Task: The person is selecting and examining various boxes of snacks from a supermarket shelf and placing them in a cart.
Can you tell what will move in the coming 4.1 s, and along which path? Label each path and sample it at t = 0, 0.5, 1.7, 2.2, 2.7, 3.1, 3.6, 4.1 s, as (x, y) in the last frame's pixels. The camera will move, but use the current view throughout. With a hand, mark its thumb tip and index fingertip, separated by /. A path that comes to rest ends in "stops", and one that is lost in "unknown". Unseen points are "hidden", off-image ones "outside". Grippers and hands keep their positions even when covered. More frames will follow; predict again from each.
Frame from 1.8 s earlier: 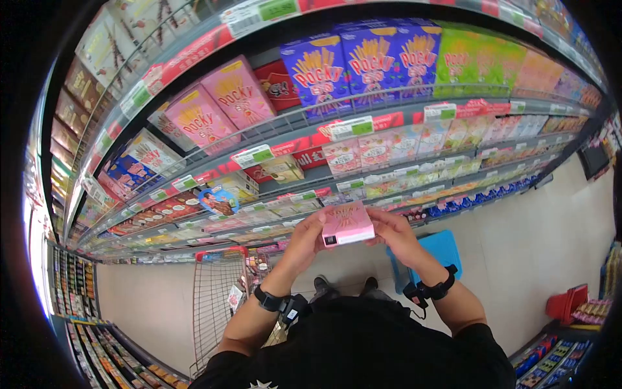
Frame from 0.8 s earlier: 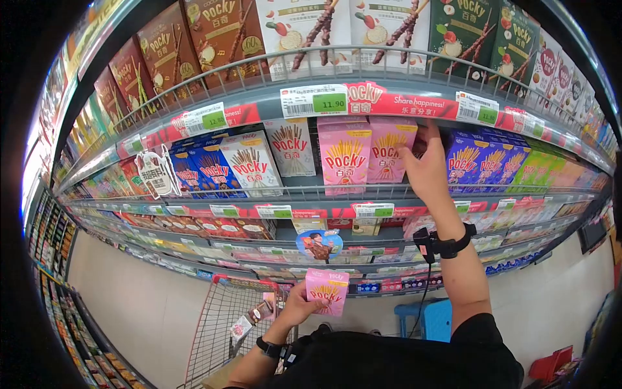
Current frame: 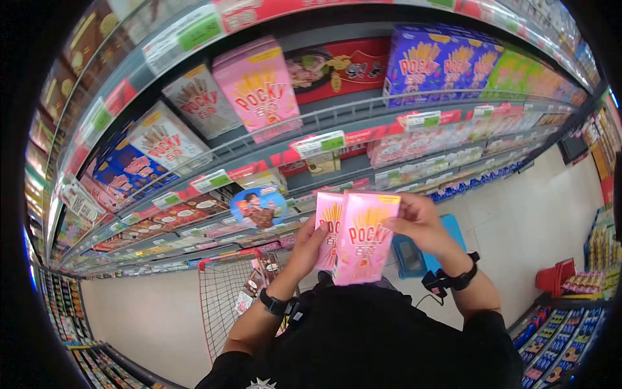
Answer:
pink Pocky box: (329, 231) (401, 237) (412, 224) (367, 235) (349, 56) (341, 35) hidden hidden
pink Pocky box: (366, 237) (413, 239) (411, 217) (383, 229) (361, 118) (344, 81) (324, 76) (320, 89)
left hand: (325, 221)/(333, 210) (414, 224)/(406, 207) (399, 194)/(411, 191) (361, 205)/(374, 191) (330, 156)/(302, 102) (265, 118)/(250, 64) (257, 74)/(240, 45) (292, 68)/(263, 37)
right hand: (388, 218)/(379, 203) (428, 216)/(411, 223) (442, 211)/(433, 231) (415, 217)/(395, 220) (385, 145)/(384, 96) (360, 100)/(367, 61) (347, 80)/(357, 48) (343, 98)/(342, 80)

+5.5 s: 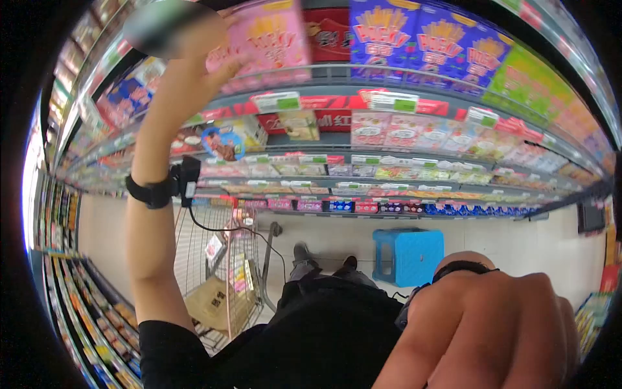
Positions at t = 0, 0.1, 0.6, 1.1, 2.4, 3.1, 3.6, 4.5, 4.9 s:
dark brown Pejoy box: (149, 212) (149, 212) (149, 212) (149, 212) (167, 204) (196, 244) (323, 281) (248, 239) (223, 218)
left hand: (243, 53)/(235, 13) (222, 95)/(217, 56) (230, 256)/(224, 246) (222, 255)/(224, 254) (224, 228)/(228, 230) (245, 262)/(249, 253) (308, 258)/(312, 240) (259, 232)/(265, 219) (224, 221)/(223, 205)
right hand: outside outside (221, 302)/(223, 294) (233, 239)/(235, 241) (246, 235)/(246, 236) (258, 251)/(264, 229) (348, 271)/(346, 255) (288, 240)/(293, 225) (247, 222)/(251, 205)

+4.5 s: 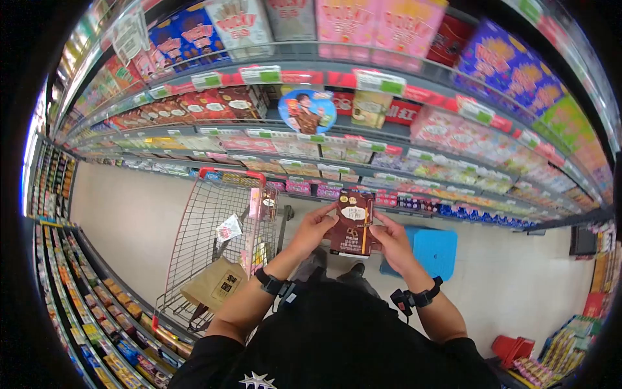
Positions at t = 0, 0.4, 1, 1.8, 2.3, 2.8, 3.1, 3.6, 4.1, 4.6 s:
dark brown Pejoy box: (353, 223) (284, 195) (240, 223) (233, 131) (236, 106) (241, 89) (238, 84) (226, 85) (225, 87) hidden
left hand: (336, 215)/(337, 201) (278, 197)/(278, 178) (242, 228)/(240, 213) (241, 158)/(235, 128) (249, 133)/(238, 105) (260, 125)/(246, 99) (261, 117)/(248, 95) (265, 123)/(256, 103) (274, 121)/(274, 108) (275, 105)/(281, 101)
right hand: (372, 226)/(371, 210) (310, 202)/(315, 183) (263, 223)/(265, 211) (266, 169)/(270, 136) unknown

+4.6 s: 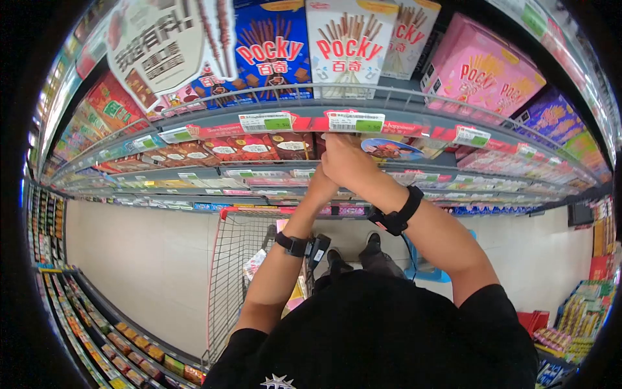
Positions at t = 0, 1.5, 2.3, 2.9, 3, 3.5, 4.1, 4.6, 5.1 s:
left hand: (346, 158)/(346, 150) (347, 143)/(344, 133) (344, 139)/(340, 132) (344, 153)/(340, 144) (343, 157)/(339, 148) (302, 251)/(302, 248) (318, 301)/(313, 298) (308, 287)/(305, 286) (288, 268)/(288, 267)
right hand: (325, 151)/(327, 137) (341, 146)/(337, 122) (342, 153)/(334, 122) (335, 150)/(330, 120) (333, 152)/(328, 121) (360, 331)/(347, 326) (595, 244)/(589, 266) (562, 276)/(557, 272) (227, 292)/(222, 295)

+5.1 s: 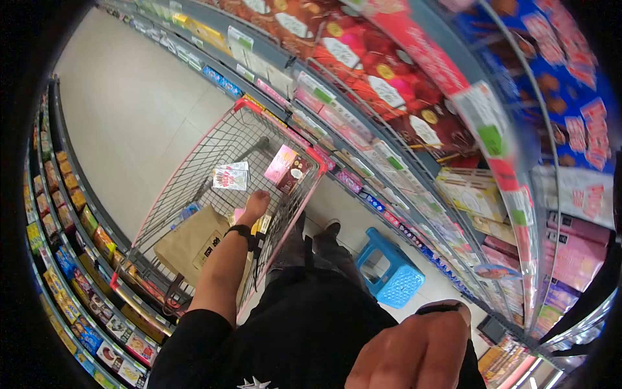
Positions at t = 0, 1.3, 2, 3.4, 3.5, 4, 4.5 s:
yellow and white Pejoy box: hidden (258, 197) (425, 273) (475, 246) (483, 236) (508, 217) (501, 207)
left hand: (268, 193)/(267, 191) (258, 205)/(256, 202) (439, 302)/(442, 286) (495, 268)/(501, 251) (495, 256)/(497, 247) (504, 260)/(509, 247) (508, 261)/(512, 242)
right hand: outside (343, 218)/(342, 214) (445, 306)/(450, 294) (495, 285)/(502, 271) (505, 284)/(517, 271) (520, 276)/(536, 262) (512, 257)/(529, 243)

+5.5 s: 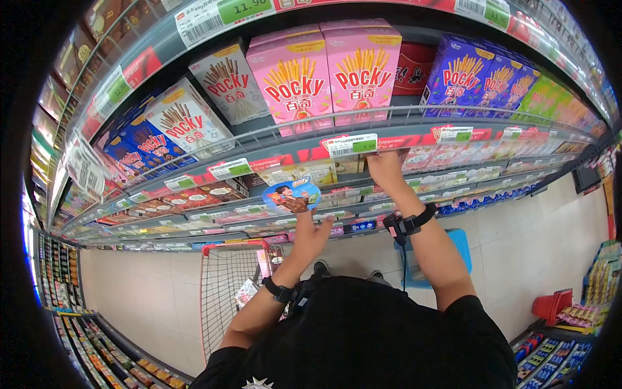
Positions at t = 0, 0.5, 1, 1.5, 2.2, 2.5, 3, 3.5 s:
left hand: (329, 216)/(314, 198) (325, 223)/(312, 195) (340, 258)/(342, 248) outside unknown
right hand: (364, 146)/(363, 135) (367, 145)/(365, 136) (395, 219)/(393, 204) (382, 295)/(378, 292) (284, 347)/(281, 344) (262, 354)/(260, 352) (277, 335)/(281, 330) (296, 328)/(303, 320)

